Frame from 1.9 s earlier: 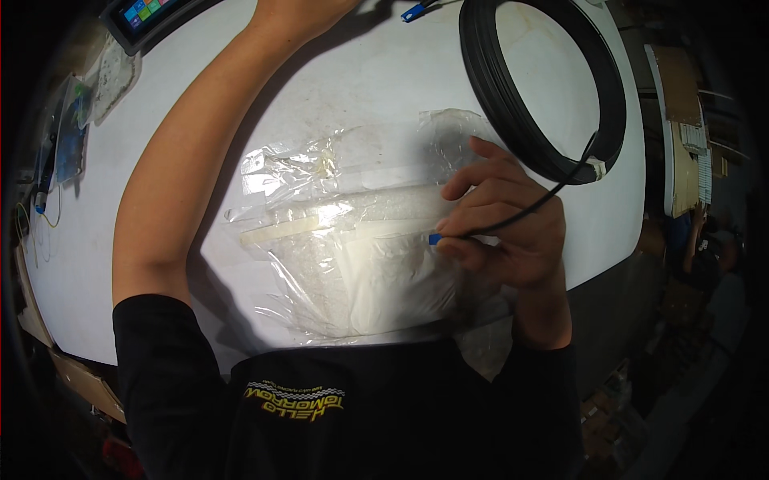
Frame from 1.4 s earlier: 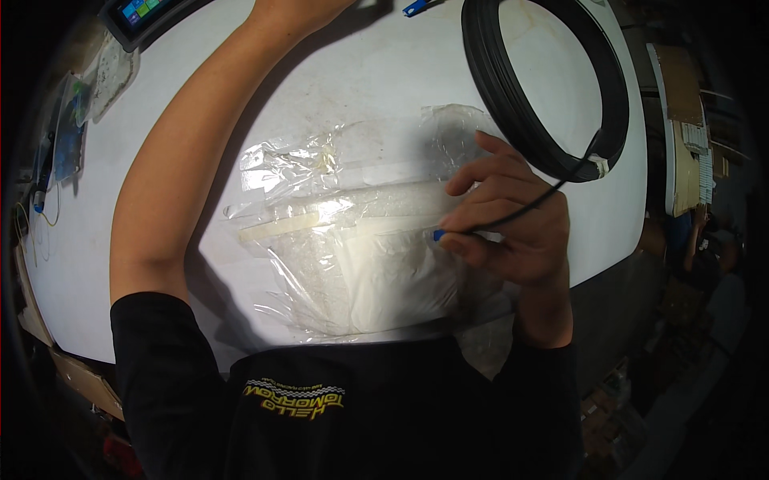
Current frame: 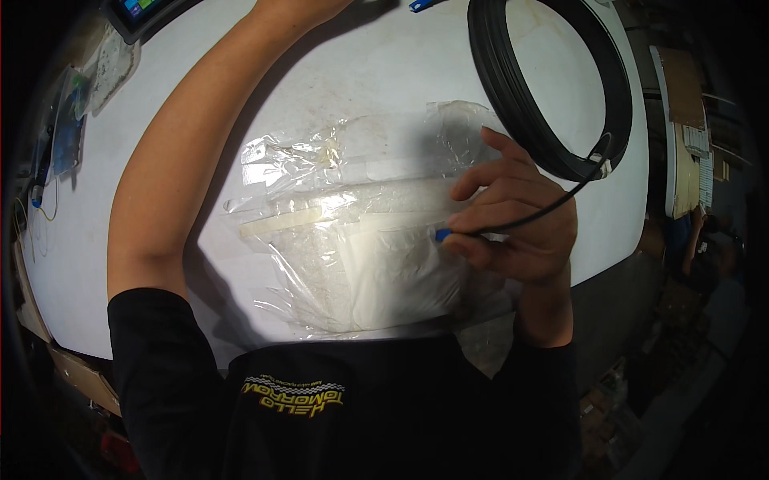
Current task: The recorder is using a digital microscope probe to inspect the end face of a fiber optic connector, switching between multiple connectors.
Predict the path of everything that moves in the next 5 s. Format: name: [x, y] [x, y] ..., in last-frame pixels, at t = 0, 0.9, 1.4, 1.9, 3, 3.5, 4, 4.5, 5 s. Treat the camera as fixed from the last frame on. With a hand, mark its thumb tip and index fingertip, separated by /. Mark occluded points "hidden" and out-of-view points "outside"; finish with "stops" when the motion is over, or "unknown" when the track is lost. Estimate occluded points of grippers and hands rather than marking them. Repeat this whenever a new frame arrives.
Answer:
black fiber optic cable with blue connector: [443, 235] [446, 245] [445, 237] [444, 237] [442, 244] [479, 136] outside outside outside
right hand: [437, 241]/[454, 230] [449, 276]/[467, 249] [451, 273]/[465, 245] [451, 276]/[466, 250] [449, 273]/[464, 247] [483, 151]/[485, 124] [396, 7]/outside [398, 12]/outside [394, 17]/outside

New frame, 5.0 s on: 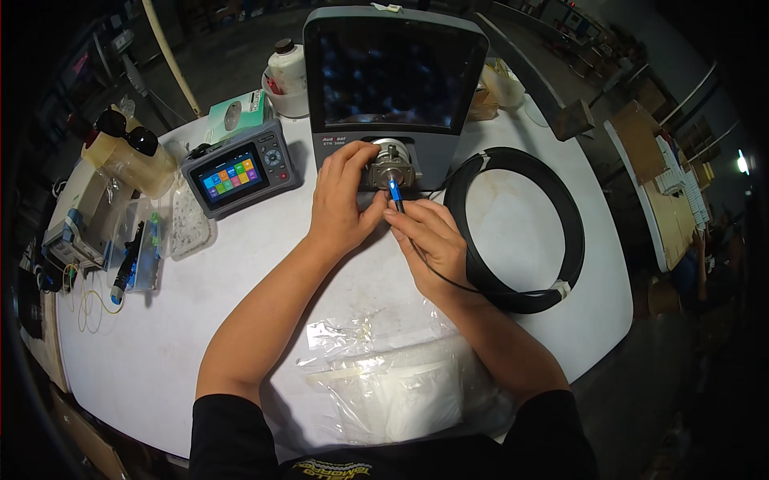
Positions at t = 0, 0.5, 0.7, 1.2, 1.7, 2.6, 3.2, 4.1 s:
black fiber optic cable with blue connector: [394, 190] [393, 184] [393, 174] [394, 180] stops
right hand: [397, 230]/[387, 211] [390, 216]/[387, 194] [388, 202]/[387, 182] [385, 209]/[408, 169] [391, 199]/[420, 152] [383, 201]/[408, 155] [379, 202]/[403, 155] [379, 204]/[401, 156]

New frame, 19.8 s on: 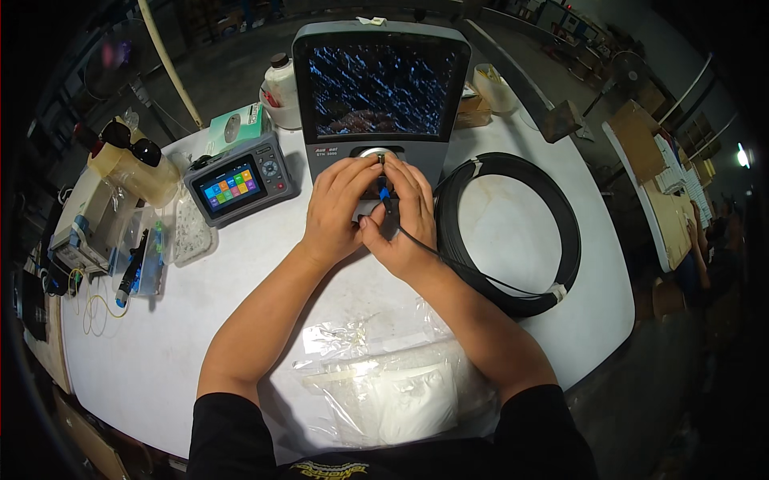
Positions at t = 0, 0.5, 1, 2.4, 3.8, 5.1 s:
right hand: [367, 219]/[388, 164] [368, 218]/[389, 162] [368, 217]/[390, 162] [409, 177]/[407, 189] [396, 195]/[400, 166] [390, 197]/[397, 161]

